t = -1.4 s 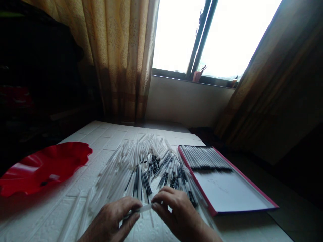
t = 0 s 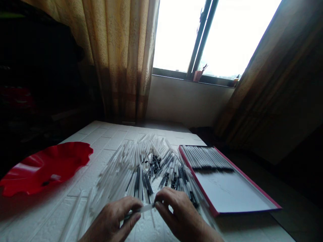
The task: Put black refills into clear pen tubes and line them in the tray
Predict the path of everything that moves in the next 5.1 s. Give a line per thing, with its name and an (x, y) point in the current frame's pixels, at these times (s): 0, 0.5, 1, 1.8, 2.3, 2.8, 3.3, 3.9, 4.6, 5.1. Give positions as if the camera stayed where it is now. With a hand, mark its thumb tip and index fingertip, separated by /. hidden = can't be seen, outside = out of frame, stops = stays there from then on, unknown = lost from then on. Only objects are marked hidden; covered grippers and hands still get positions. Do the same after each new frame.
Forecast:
clear pen with black tip: (142, 210) (142, 211) (142, 210) (141, 209) (142, 211) (142, 210) (142, 212) (143, 214) (147, 212) (152, 210)
left hand: (138, 213)/(144, 209) (138, 214)/(143, 211) (138, 215)/(143, 212) (138, 213)/(143, 210) (138, 215)/(143, 212) (137, 215)/(143, 213) (138, 216)/(144, 213) (139, 217)/(145, 215) (138, 216)/(141, 217) (135, 209)/(137, 213)
right hand: (158, 204)/(158, 210) (158, 202)/(157, 210) (159, 206)/(159, 211) (159, 205)/(157, 209) (156, 205)/(160, 217) (161, 207)/(158, 211) (157, 206)/(161, 217) (157, 209)/(162, 221) (157, 218)/(152, 213) (163, 214)/(159, 215)

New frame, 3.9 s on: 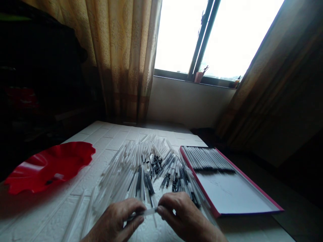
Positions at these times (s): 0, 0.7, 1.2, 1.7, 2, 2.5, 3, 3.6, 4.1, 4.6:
clear pen with black tip: (145, 213) (148, 211) (154, 210) (163, 196) (162, 201) (160, 203) (160, 191) (155, 198) (148, 204) (147, 208)
left hand: (141, 216)/(147, 215) (139, 215)/(142, 217) (137, 208)/(139, 213) (112, 172)/(115, 170) (102, 171)/(107, 167) (100, 172)/(104, 172) (127, 189)/(134, 185) (132, 198)/(141, 195) (136, 204)/(137, 208) (136, 209)/(135, 216)
right hand: (159, 209)/(164, 221) (159, 218)/(154, 213) (165, 214)/(160, 214) (168, 200)/(166, 208) (167, 204)/(166, 214) (166, 207)/(164, 215) (163, 195)/(157, 194) (160, 202)/(155, 203) (157, 209)/(153, 212) (155, 210)/(157, 221)

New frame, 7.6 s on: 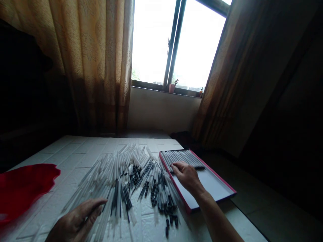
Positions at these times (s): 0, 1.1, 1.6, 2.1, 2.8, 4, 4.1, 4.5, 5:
clear pen tube: hidden hidden hidden (154, 198) (151, 201) (163, 179) (164, 177) (164, 177) (160, 181)
black ink refill: hidden hidden hidden hidden hidden (132, 197) (134, 198) (138, 203) (141, 204)
left hand: (98, 214)/(104, 203) (100, 214)/(106, 205) (99, 213)/(106, 205) (98, 209)/(104, 202) (109, 225)/(119, 216) (114, 209)/(113, 217) (112, 218)/(111, 227) (115, 222)/(115, 233) (121, 221)/(122, 230)
right hand: (172, 165)/(170, 167) (169, 193)/(168, 188) (171, 192)/(167, 185) (154, 199)/(153, 202) (150, 203)/(149, 175) (160, 178)/(161, 178) (162, 176)/(163, 177) (161, 176)/(163, 177) (158, 181)/(157, 181)

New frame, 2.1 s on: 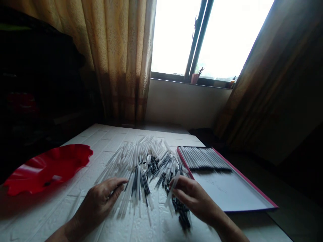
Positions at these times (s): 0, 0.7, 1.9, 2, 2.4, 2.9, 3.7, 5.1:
clear pen tube: (173, 189) (169, 191) (183, 173) (184, 171) (184, 171) (180, 175) (157, 206) (166, 205)
black ink refill: hidden hidden (151, 183) (152, 185) (156, 190) (159, 192) hidden hidden
left hand: (122, 187)/(126, 183) (131, 202)/(139, 198) (135, 190)/(134, 197) (133, 197)/(133, 205) (136, 201)/(135, 210) (141, 202)/(141, 209) (141, 192)/(147, 179) (146, 212)/(152, 198)
right hand: (173, 190)/(172, 193) (168, 193)/(168, 167) (180, 171)/(180, 171) (181, 170)/(182, 171) (181, 170)/(182, 171) (178, 173)/(176, 173) (158, 209)/(155, 217) (185, 204)/(171, 208)

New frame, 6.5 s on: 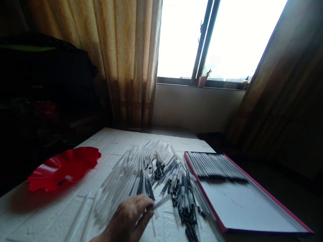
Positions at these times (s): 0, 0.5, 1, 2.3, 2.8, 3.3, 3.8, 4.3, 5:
clear pen tube: (155, 205) (153, 209) (140, 183) (150, 198) (152, 199) (155, 203) (154, 201) stops
left hand: (150, 210)/(153, 213) (149, 213)/(154, 211) (136, 191)/(140, 187) unknown

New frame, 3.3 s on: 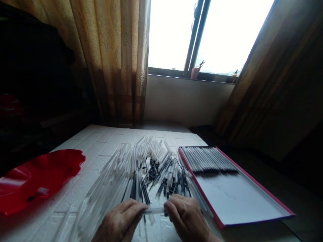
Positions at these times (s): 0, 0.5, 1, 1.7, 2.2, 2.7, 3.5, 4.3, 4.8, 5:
clear pen tube: (150, 210) (149, 208) (148, 207) (148, 207) (149, 207) (149, 208) (150, 201) (152, 228) (162, 200) (162, 201)
left hand: (140, 217)/(149, 208) (139, 217)/(148, 208) (140, 212)/(147, 207) (139, 212)/(146, 208) (139, 213)/(147, 210) (140, 214)/(147, 210) (138, 209)/(138, 197) (141, 228)/(143, 229) (135, 222)/(141, 223) unknown
right hand: (165, 201)/(166, 216) (165, 206)/(168, 217) (167, 206)/(164, 208) (166, 206)/(163, 207) (165, 208)/(162, 206) (165, 205)/(165, 213) (168, 195)/(172, 209) (157, 241)/(151, 236) (165, 209)/(163, 215) (164, 210)/(163, 216)

